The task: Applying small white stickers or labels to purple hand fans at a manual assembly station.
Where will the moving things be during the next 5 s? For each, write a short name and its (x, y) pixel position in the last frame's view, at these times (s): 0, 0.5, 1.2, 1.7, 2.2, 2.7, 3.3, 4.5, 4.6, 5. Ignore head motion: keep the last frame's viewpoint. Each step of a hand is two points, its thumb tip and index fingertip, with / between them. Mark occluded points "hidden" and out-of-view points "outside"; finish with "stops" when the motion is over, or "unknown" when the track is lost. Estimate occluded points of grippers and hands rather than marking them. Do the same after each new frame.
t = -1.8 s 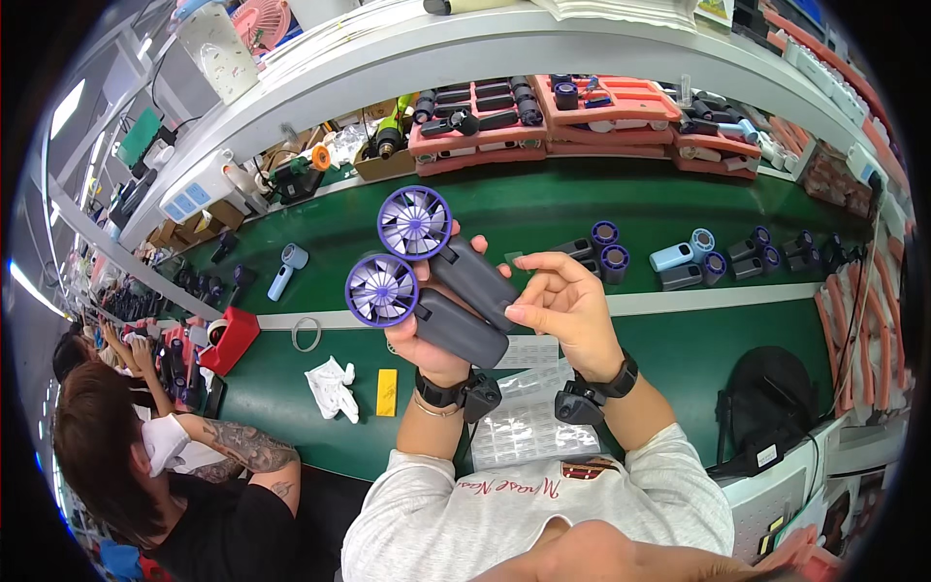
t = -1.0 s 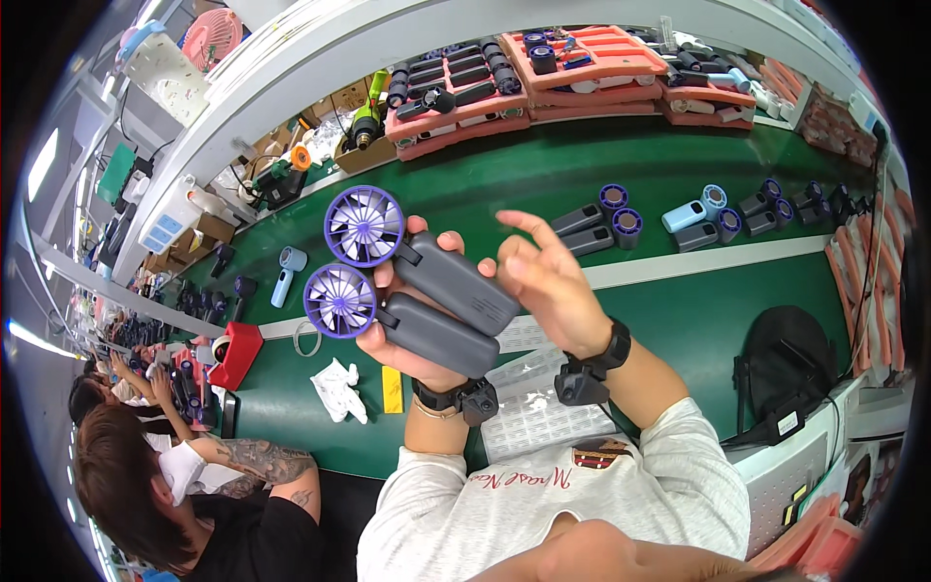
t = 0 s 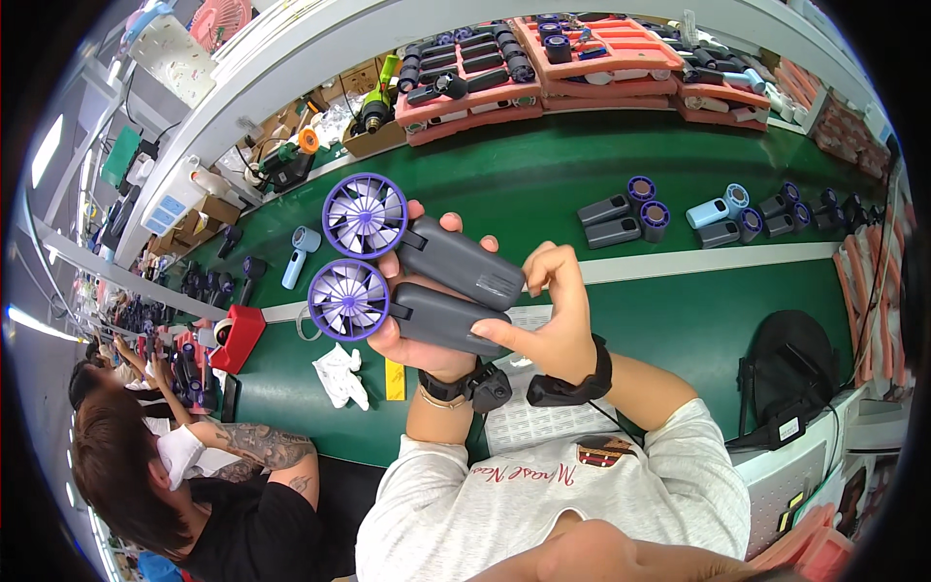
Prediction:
pair of gray and purple hand fans: (412, 276) (473, 207) (682, 209) stops
narrow strip of label stickers: (529, 317) (529, 317) (481, 317) (502, 304) (517, 302) (530, 306) (589, 344) (361, 333) (335, 384) (325, 478)
left hand: (384, 327)/(391, 276) (470, 238)/(473, 215) (465, 312)/(457, 291) (470, 291)/(466, 289) (493, 307)/(488, 303) (497, 287)/(493, 286) (568, 316)/(565, 314) (309, 336)/(312, 328) (285, 394)/(287, 385) (280, 496)/(285, 498)
right hand: (486, 322)/(511, 278) (534, 220)/(557, 184) (493, 301)/(490, 281) (522, 298)/(523, 279) (519, 307)/(515, 289) (547, 292)/(542, 276) (599, 330)/(597, 313) (402, 275)/(389, 266) (358, 322)/(345, 315) (304, 427)/(290, 425)

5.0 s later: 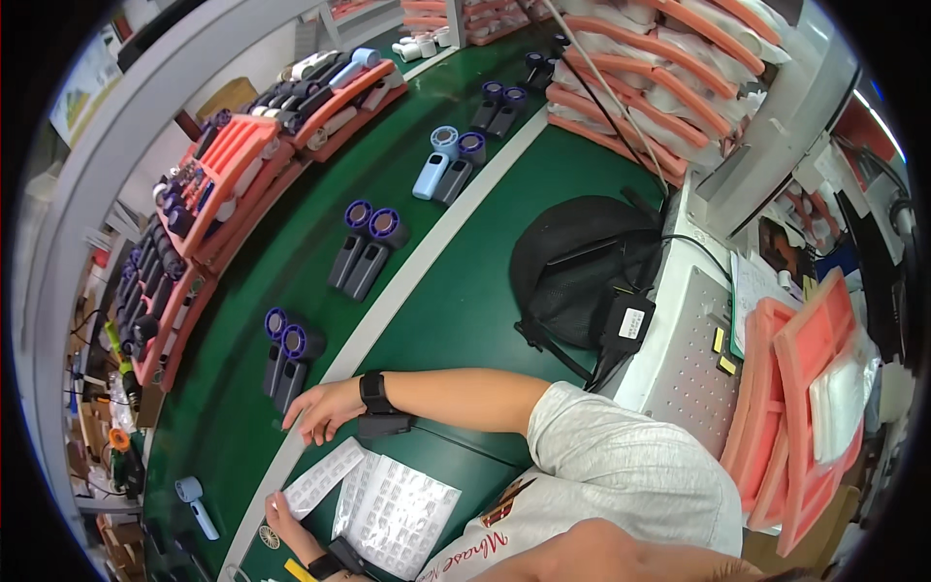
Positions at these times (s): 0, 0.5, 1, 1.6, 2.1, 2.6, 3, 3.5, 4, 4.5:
narrow strip of label stickers: (323, 477) (369, 472) (445, 311) (559, 313) (558, 312) (558, 301) (558, 301) (635, 438) stops
left hand: (278, 495)/(284, 497) (306, 489)/(311, 496) (375, 299)/(372, 308) (510, 273)/(510, 274) (516, 256)/(516, 255) (512, 258)/(510, 255) (516, 263)/(509, 252) (605, 67)/outside unknown
right hand: (303, 427)/(289, 424) (340, 407)/(315, 397) (474, 255)/(443, 214) (628, 289)/(605, 239) (628, 270)/(610, 228) (629, 257)/(609, 223) (630, 255)/(610, 228) (624, 250)/(606, 229) stops

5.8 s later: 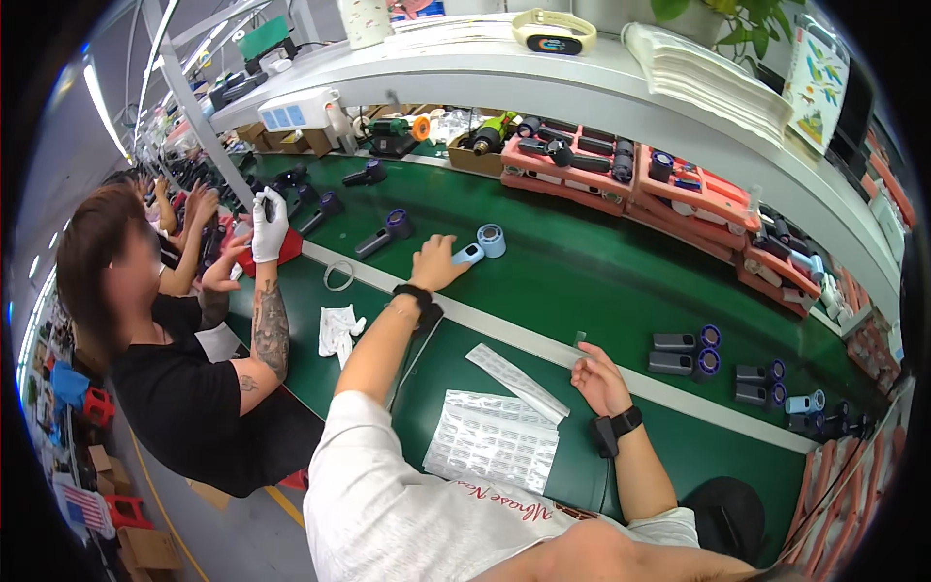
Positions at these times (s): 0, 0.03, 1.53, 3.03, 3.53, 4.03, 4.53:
light blue hand fan: (477, 247) (476, 247) (472, 291) (499, 323) (509, 326) (550, 320) (591, 318)
gray and purple hand fan: (386, 231) (386, 231) (514, 262) (543, 288) (552, 291) (595, 302) (602, 293)
left hand: (467, 267)/(452, 242) (469, 261)/(452, 237) (455, 274)/(502, 264) (452, 321)/(497, 293) (458, 326)/(500, 299) (491, 296)/(536, 285) (570, 326)/(582, 302)
right hand: (589, 361)/(579, 344) (589, 360)/(578, 344) (579, 354)/(602, 290) (527, 393)/(537, 385) (518, 385)/(542, 383) (567, 345)/(607, 322) (636, 361)/(673, 343)

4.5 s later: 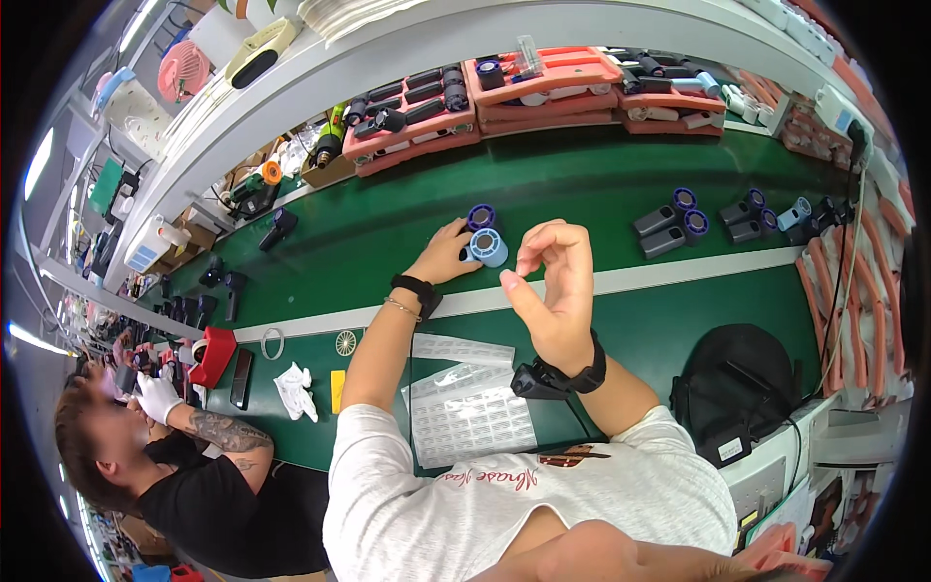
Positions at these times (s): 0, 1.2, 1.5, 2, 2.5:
narrow strip of label stickers: (463, 351) (446, 343) (443, 350) (456, 345) (473, 364)
light blue hand fan: (479, 249) (449, 267) stops
gray and purple hand fan: (476, 221) (445, 242) stops
left hand: (477, 262)/(477, 235) (455, 339)/(439, 315) (463, 346)/(436, 307) (460, 347)/(440, 313) (461, 347)/(458, 345)
right hand: (505, 279)/(533, 241) (459, 335)/(461, 325) (445, 343)/(430, 325) (442, 349)/(417, 318) (480, 290)/(458, 282)

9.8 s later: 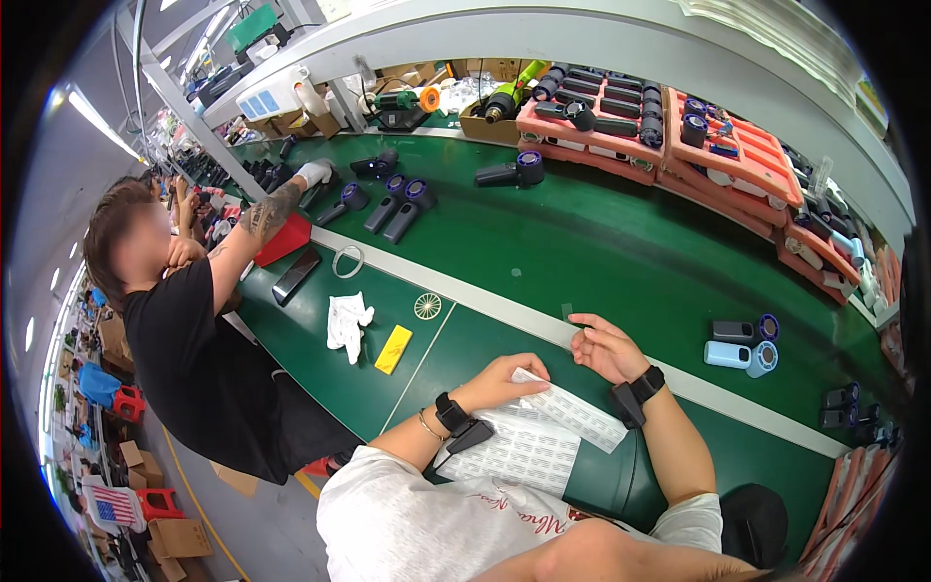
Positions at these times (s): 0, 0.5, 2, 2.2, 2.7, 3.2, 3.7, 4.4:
pair of gray and purple hand fans: (399, 208) (399, 208) (399, 208) (399, 208) (432, 209) (475, 214) (421, 332) (404, 303)
left hand: (544, 389)/(544, 382) (545, 389)/(545, 382) (545, 397)/(549, 368) (537, 403)/(544, 364) (451, 227)/(427, 212) (469, 217)/(485, 207) (419, 325)/(477, 277) (424, 331)/(470, 269)

